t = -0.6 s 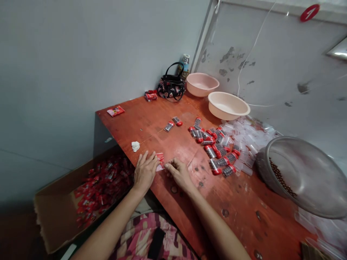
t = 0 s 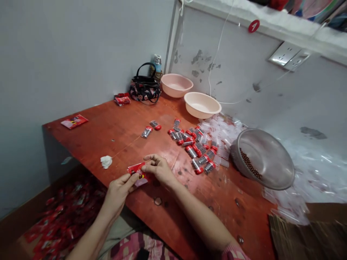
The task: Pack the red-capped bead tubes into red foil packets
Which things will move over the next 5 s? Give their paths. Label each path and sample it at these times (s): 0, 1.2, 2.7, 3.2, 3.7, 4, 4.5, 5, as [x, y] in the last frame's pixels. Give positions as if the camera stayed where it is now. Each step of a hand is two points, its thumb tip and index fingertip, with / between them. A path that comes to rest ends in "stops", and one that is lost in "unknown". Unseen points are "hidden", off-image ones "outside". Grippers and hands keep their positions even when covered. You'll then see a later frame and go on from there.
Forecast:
red foil packet: [138, 173] [136, 168] [142, 165] [143, 164] [145, 168] [141, 168] [137, 178] [139, 178]
red-capped bead tube: hidden [150, 178] [149, 181] [148, 180] [150, 181] [145, 181] [144, 179] [141, 181]
left hand: [138, 175]/[140, 172] [136, 166]/[135, 166] [145, 174]/[148, 175] [145, 174]/[149, 175] [147, 181]/[153, 183] [140, 179]/[147, 179] [145, 182]/[151, 183] [142, 182]/[145, 186]
right hand: [141, 168]/[143, 161] [153, 187]/[159, 193] [149, 188]/[152, 193] [150, 187]/[153, 193] [150, 186]/[153, 192] [149, 183]/[154, 190] [153, 178]/[154, 180] [146, 184]/[148, 184]

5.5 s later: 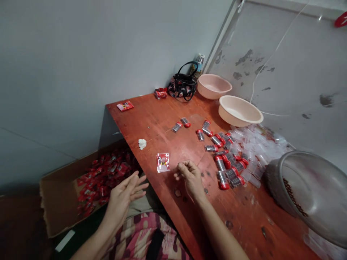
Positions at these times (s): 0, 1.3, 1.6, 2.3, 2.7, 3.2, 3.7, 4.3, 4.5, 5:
red foil packet: [163, 162] [166, 156] [165, 155] [160, 153] [165, 156] [167, 158] [166, 159] [172, 156] [173, 157] [171, 160]
red-capped bead tube: [177, 126] [177, 126] [176, 126] [175, 168] [174, 171] [173, 173] [172, 171] stops
left hand: [139, 175]/[141, 170] [168, 162]/[169, 167] [165, 162]/[161, 169] [163, 154]/[162, 158] [168, 157]/[167, 159] [172, 165]/[172, 168] stops
right hand: [179, 165]/[179, 167] [170, 152]/[172, 150] [177, 123]/[180, 128] [176, 174]/[177, 172] [174, 177]/[174, 175] [173, 178]/[175, 175] [173, 175]/[173, 173] [174, 172]/[175, 172] [175, 173]/[178, 171] [175, 171]/[178, 174]

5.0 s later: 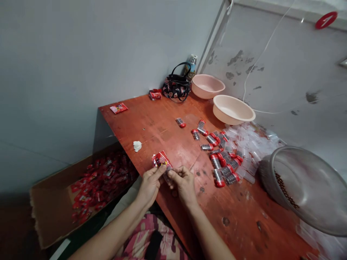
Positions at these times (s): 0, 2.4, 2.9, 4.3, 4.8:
red foil packet: [155, 160] [155, 165] [147, 155] [164, 155] [162, 157]
red-capped bead tube: [181, 123] hidden [176, 143] [170, 170] [170, 170]
left hand: [166, 166]/[170, 170] [155, 163]/[154, 169] [147, 154]/[146, 153] [168, 162]/[170, 163] [168, 163]/[170, 165]
right hand: [170, 171]/[173, 174] [181, 122]/[175, 119] [177, 148]/[179, 149] [170, 173]/[171, 174] [170, 173]/[171, 175]

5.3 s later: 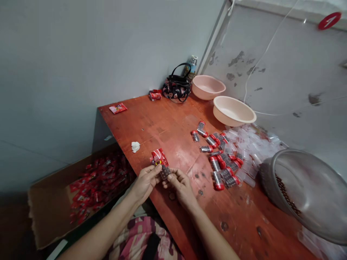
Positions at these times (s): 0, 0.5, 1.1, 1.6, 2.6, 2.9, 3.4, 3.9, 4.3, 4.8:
red foil packet: [159, 159] [140, 165] hidden hidden hidden hidden hidden hidden hidden hidden
red foil packet: [156, 163] [156, 163] [156, 163] [156, 163] [160, 166] [159, 163] [160, 162] [163, 165] [158, 162] [164, 167]
red-capped bead tube: [164, 172] [142, 168] hidden hidden hidden hidden hidden hidden hidden hidden
red-capped bead tube: [195, 136] [195, 136] [195, 136] [195, 136] [195, 136] [195, 136] [195, 136] [195, 134] [192, 143] [177, 159]
left hand: [162, 166]/[165, 172] [140, 173]/[145, 174] [158, 166]/[160, 160] [158, 166]/[160, 160] [157, 166]/[161, 158] [145, 154]/[141, 142] [152, 161]/[154, 154] [162, 166]/[162, 168] [156, 160]/[156, 162] [165, 166]/[165, 169]
right hand: [169, 175]/[167, 172] [161, 175]/[164, 173] [170, 169]/[170, 173] [167, 161]/[167, 159] [164, 162]/[165, 159] [165, 157]/[168, 153] [164, 157]/[166, 153] [188, 138]/[191, 137] [193, 142]/[190, 147] [173, 165]/[174, 162]

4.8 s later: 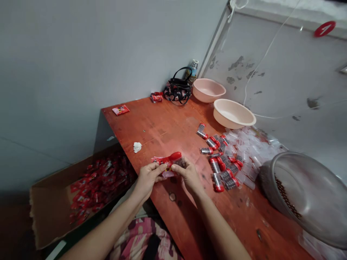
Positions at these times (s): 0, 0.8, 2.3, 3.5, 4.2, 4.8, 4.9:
red foil packet: [165, 167] [156, 165] [162, 162] [163, 163] [162, 165] [137, 165] [114, 163]
red-capped bead tube: [178, 160] [169, 177] [169, 176] [170, 176] [167, 178] [141, 167] [118, 164]
left hand: [167, 166]/[166, 170] [155, 160]/[155, 163] [168, 168]/[169, 170] [167, 169]/[169, 170] [167, 172]/[167, 174] [139, 173]/[148, 172] [120, 172]/[130, 166]
right hand: [174, 165]/[176, 163] [171, 183]/[169, 185] [167, 179]/[167, 180] [168, 178]/[168, 182] [169, 182]/[168, 182] [156, 185]/[162, 184] [160, 181]/[164, 181]

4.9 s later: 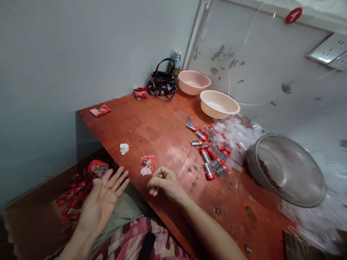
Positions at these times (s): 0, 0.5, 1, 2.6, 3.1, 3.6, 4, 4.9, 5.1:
red foil packet: [147, 165] [147, 165] [152, 162] [137, 168] [117, 181] [90, 197] [135, 178] [136, 166] [140, 170]
red-capped bead tube: hidden [189, 121] [189, 121] hidden hidden [174, 139] [159, 159] [157, 180] [159, 180]
left hand: [106, 177]/[117, 170] [149, 169]/[152, 161] [148, 169]/[151, 159] [148, 166]/[152, 171] unknown
right hand: [151, 180]/[156, 179] [162, 171]/[163, 176] [155, 161]/[158, 154] unknown

